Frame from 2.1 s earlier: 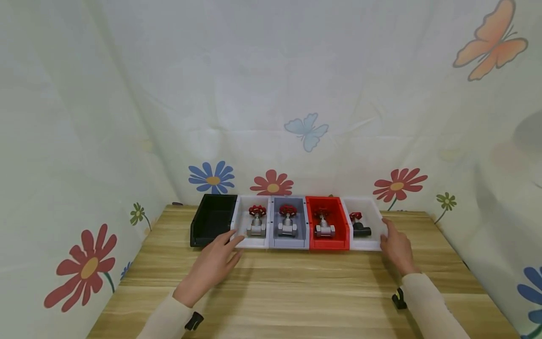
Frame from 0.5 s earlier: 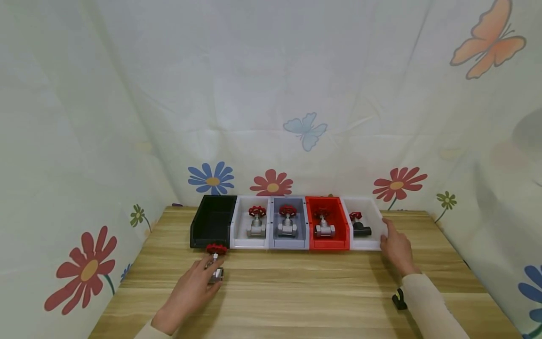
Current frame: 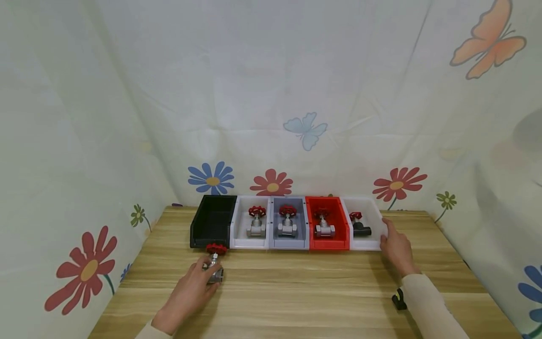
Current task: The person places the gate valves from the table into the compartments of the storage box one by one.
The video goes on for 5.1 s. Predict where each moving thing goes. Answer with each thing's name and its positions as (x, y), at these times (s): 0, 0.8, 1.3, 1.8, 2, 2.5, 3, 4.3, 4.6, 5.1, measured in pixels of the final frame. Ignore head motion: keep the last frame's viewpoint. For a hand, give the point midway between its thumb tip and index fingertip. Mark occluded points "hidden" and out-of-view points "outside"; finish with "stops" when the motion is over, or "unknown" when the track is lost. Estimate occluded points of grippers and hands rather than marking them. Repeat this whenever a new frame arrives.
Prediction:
silver gate valve with red handwheel: (215, 264) (215, 264) (215, 264) (215, 264) (215, 264) (215, 264) (215, 263) (217, 260) (216, 256) (215, 243)
left hand: (217, 271) (217, 273) (218, 273) (218, 274) (218, 274) (217, 273) (217, 273) (217, 269) (216, 266) (215, 253)

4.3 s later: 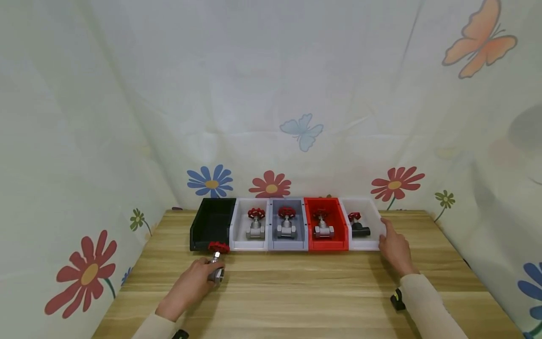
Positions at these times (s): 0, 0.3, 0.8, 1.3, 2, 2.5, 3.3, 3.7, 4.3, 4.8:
silver gate valve with red handwheel: (216, 262) (215, 259) (215, 245) (215, 233) (213, 218) (211, 216) (211, 218) (213, 221) stops
left hand: (216, 272) (216, 268) (214, 256) (216, 243) (215, 228) (213, 225) (212, 226) (214, 229) stops

